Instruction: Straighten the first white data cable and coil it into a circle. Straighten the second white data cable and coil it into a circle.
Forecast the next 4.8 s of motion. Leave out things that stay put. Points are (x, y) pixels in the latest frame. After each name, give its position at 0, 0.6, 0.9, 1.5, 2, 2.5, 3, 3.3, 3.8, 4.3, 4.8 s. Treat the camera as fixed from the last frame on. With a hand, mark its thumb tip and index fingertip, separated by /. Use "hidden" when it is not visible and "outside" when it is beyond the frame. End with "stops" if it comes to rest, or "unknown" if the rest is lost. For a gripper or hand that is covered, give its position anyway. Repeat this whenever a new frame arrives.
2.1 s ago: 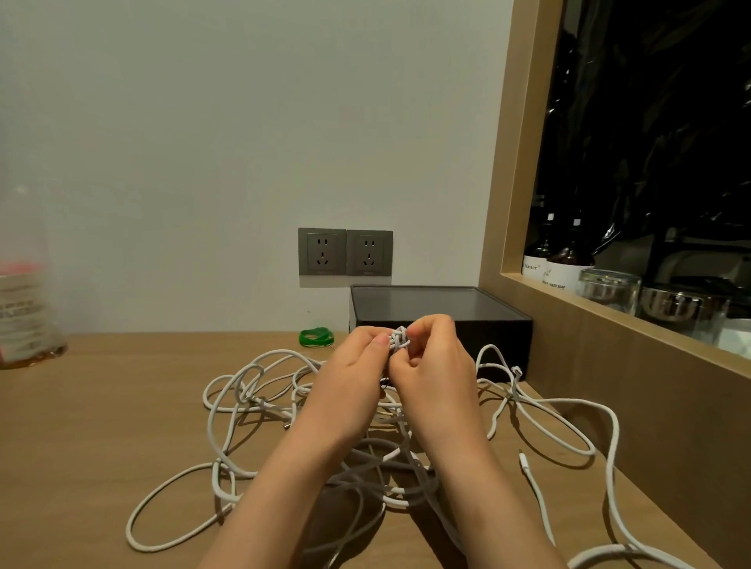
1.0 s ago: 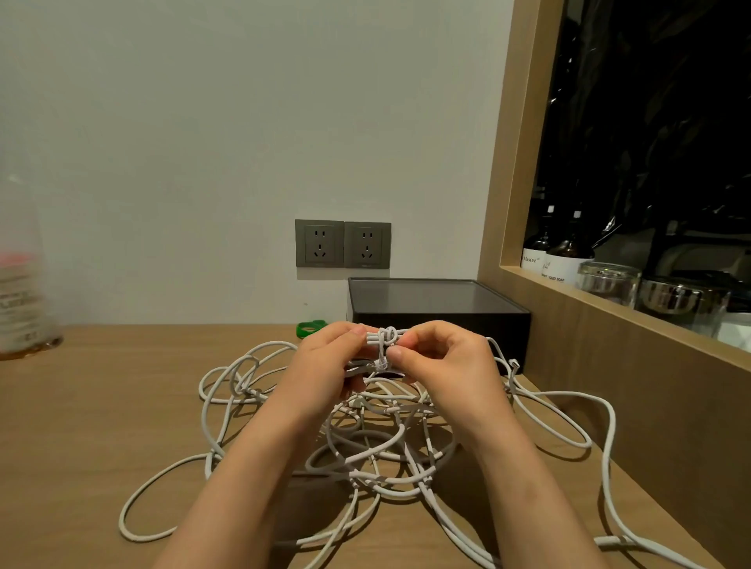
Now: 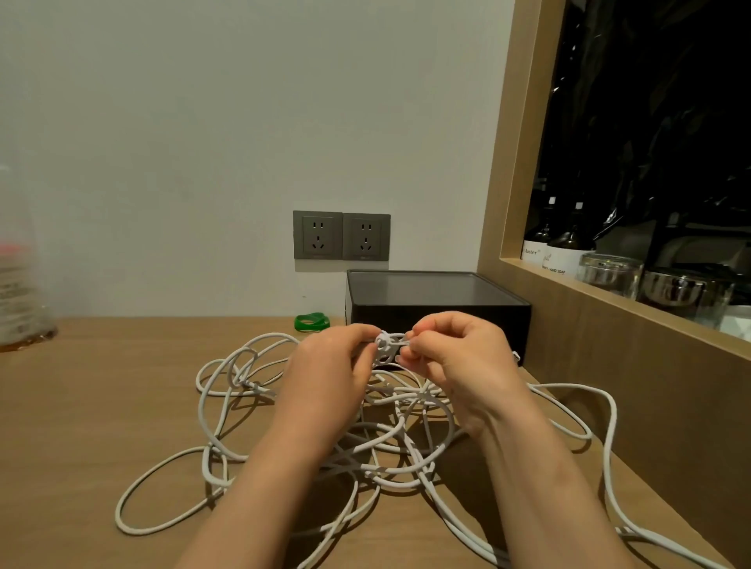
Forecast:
thin white coiled cable bundle: (388, 346) (439, 344) (531, 339) (576, 339) (528, 380) (526, 419) stops
long white data cable: (467, 537) (467, 537) (467, 537) (467, 537) (467, 537) (467, 537) (413, 494) (439, 468) (367, 507) (403, 375) (389, 434)
left hand: (374, 328)/(382, 303) (395, 327)/(397, 333) (438, 323)/(443, 309) (441, 401)/(463, 382) (424, 404)/(437, 392) (369, 416)/(373, 391) (358, 401)/(366, 392) (354, 449)/(363, 419) (312, 423)/(319, 426) (333, 460)/(339, 428) (342, 447)/(332, 453)
right hand: (405, 342)/(404, 330) (434, 339)/(427, 304) (526, 331)/(516, 330) (576, 333)/(574, 338) (530, 395)/(527, 387) (415, 418)/(425, 423) (433, 394)/(438, 394) (464, 357)/(463, 356) (345, 524)/(352, 504) (406, 393)/(411, 393) (383, 440)/(386, 432)

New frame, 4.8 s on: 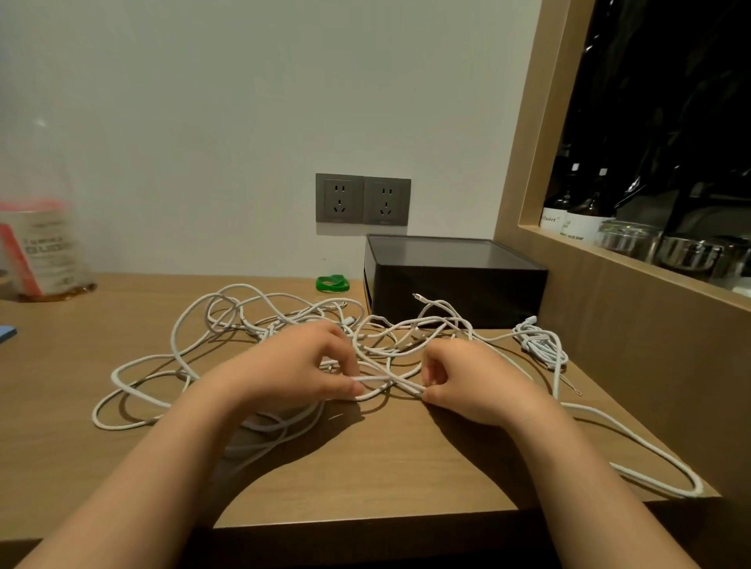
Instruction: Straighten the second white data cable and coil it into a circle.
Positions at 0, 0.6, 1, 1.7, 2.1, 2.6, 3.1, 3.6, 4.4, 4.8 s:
long white data cable: (408, 382) (482, 235) (495, 242) (477, 139) (468, 194) (507, 218) (564, 232) (535, 242) (529, 203) (514, 229)
left hand: (373, 385)/(365, 389) (341, 345)/(356, 330) (417, 318)/(416, 288) (406, 261)/(408, 257) (402, 251)/(401, 255) (419, 337)/(418, 302) (428, 348)/(425, 331) (423, 323)/(392, 271) (387, 266)/(357, 248) (433, 384)/(430, 383)
right hand: (408, 383)/(410, 376) (509, 243)/(496, 247) (521, 249)/(513, 249) (477, 231)/(466, 210) (437, 310)/(411, 299) (451, 272)/(440, 276) (545, 229)/(529, 227) (527, 236)/(516, 244) (566, 229)/(537, 252) (530, 247)/(513, 257)

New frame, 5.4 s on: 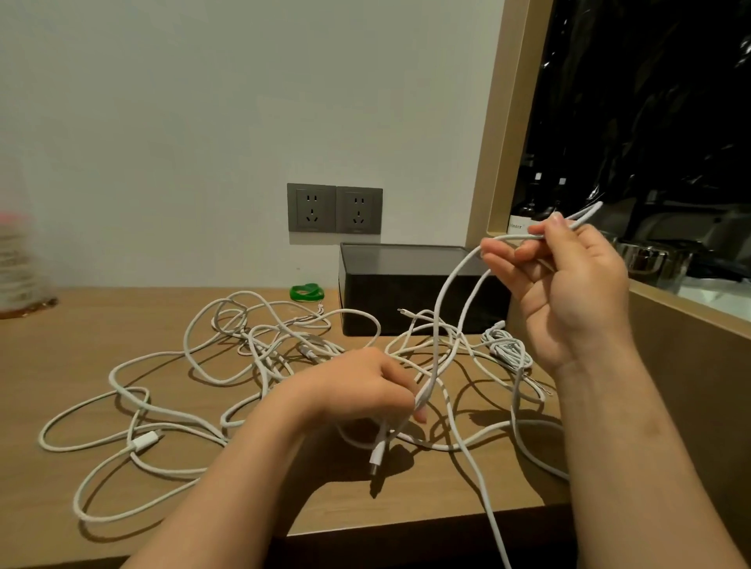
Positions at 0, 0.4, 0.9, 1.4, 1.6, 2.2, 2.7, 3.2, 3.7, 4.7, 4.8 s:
long white data cable: (493, 244) (427, 252) (382, 241) (394, 283) (398, 275) (369, 303) (374, 334) (365, 318) (393, 284) (363, 262) (363, 267)
left hand: (420, 402)/(435, 415) (355, 275)/(352, 312) (326, 234)/(348, 261) (322, 251)/(332, 278) (334, 257)/(341, 286) (291, 240)/(308, 252) (319, 256)/(342, 256) (341, 267)/(344, 270) (387, 298)/(394, 316) (358, 262)/(373, 298) (378, 277)/(377, 312)
right hand: (553, 215)/(526, 222) (494, 266)/(475, 268) (348, 325)/(339, 330) (493, 310)/(497, 290) (468, 271)/(457, 246) (426, 299)/(428, 299) (398, 314)/(367, 285) (392, 298)/(390, 303) (396, 275)/(415, 282) (400, 278)/(418, 225) (398, 283)/(410, 232)

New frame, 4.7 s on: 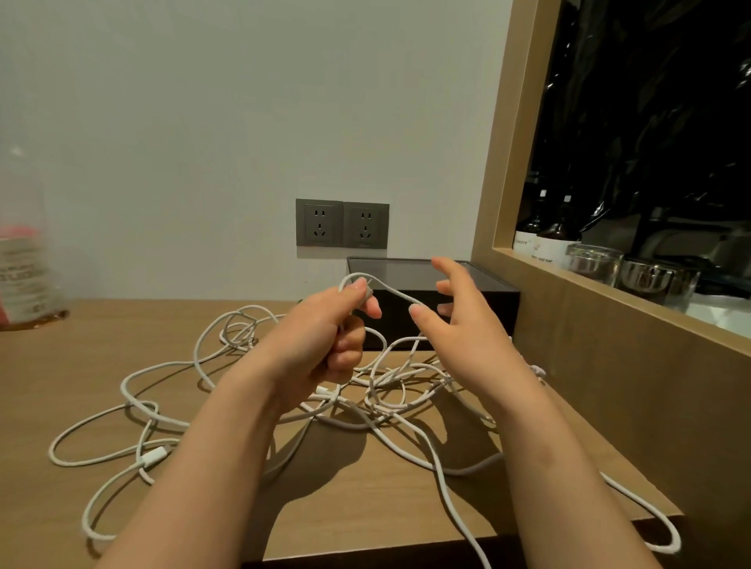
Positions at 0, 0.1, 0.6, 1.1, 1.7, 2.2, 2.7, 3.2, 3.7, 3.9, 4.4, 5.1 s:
long white data cable: (373, 279) (373, 284) (353, 271) (334, 279) (320, 346) (350, 344) (381, 325) (387, 319) (388, 320) (373, 292) (286, 280) (284, 302)
left hand: (369, 279)/(383, 315) (388, 295)/(387, 329) (332, 262)/(354, 284) (297, 260)/(330, 263) (279, 259)/(263, 256) (339, 281)/(330, 291) (402, 345)/(398, 328) (417, 337)/(412, 341) (424, 323)/(412, 360) (392, 282)/(405, 332) (260, 245)/(311, 253) (253, 259)/(303, 262)
right hand: (410, 295)/(427, 243) (407, 300)/(419, 250) (408, 289)/(405, 293) (387, 320)/(367, 299) (353, 372)/(339, 368) (367, 330)/(366, 334) (390, 309)/(407, 306) (402, 293)/(423, 298) (408, 293)/(427, 300) (408, 286)/(420, 300) (421, 283)/(420, 285) (366, 355)/(347, 348)

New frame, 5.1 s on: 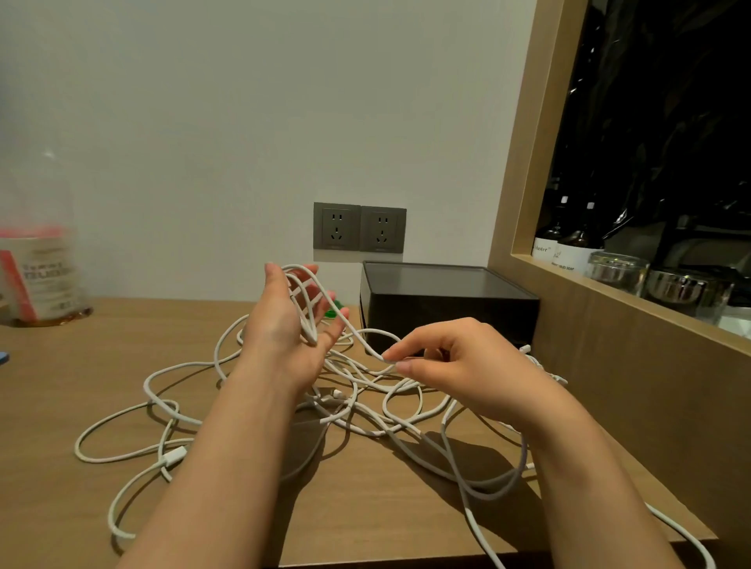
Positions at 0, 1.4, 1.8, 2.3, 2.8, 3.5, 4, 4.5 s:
long white data cable: (305, 305) (387, 336) (393, 338) (384, 310) (337, 285) (313, 306) (282, 317) (295, 290)
left hand: (275, 262)/(323, 265) (425, 349)/(391, 307) (415, 340)/(403, 340) (383, 276)/(405, 330) (319, 245)/(368, 270) (305, 253)/(340, 258) (260, 261)/(280, 263) (298, 279)/(282, 287)
right hand: (387, 361)/(367, 353) (417, 320)/(427, 318) (417, 317)/(424, 317) (455, 309)/(453, 320) (462, 280)/(450, 288) (382, 347)/(378, 348) (382, 367)/(386, 382) (403, 326)/(391, 327)

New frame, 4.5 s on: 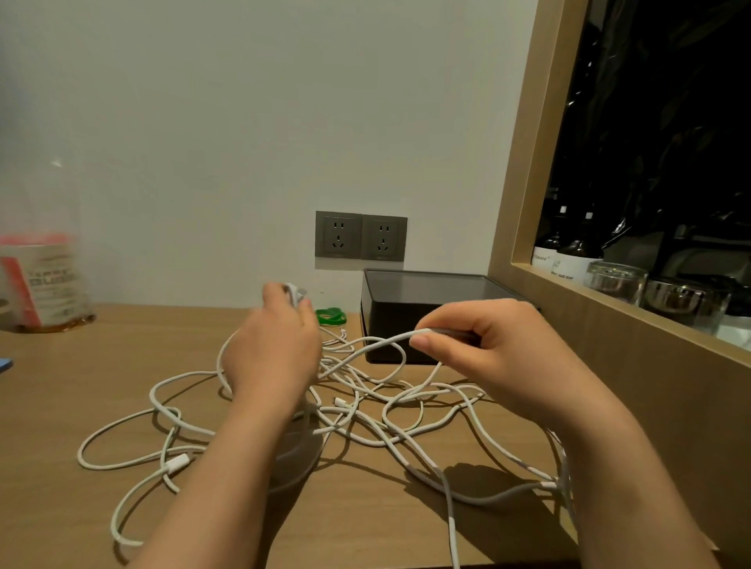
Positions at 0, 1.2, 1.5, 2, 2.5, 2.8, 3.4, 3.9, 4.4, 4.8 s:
long white data cable: (298, 299) (404, 328) (376, 309) (346, 316) (304, 319) (290, 326) (341, 351) (394, 354) (386, 337) (385, 331)
left hand: (301, 287)/(285, 295) (441, 323)/(445, 361) (366, 266)/(417, 302) (322, 263)/(375, 286) (270, 274)/(316, 278) (234, 263)/(253, 276) (352, 289)/(335, 301) (432, 380)/(424, 354) (394, 295)/(416, 323) (377, 284)/(396, 298)
right hand: (404, 335)/(393, 336) (471, 285)/(473, 292) (458, 287)/(466, 294) (392, 331)/(396, 336) (391, 349)/(392, 365) (379, 363)/(377, 373) (395, 359)/(378, 351) (421, 322)/(421, 309) (423, 308)/(421, 306) (404, 309)/(405, 318)

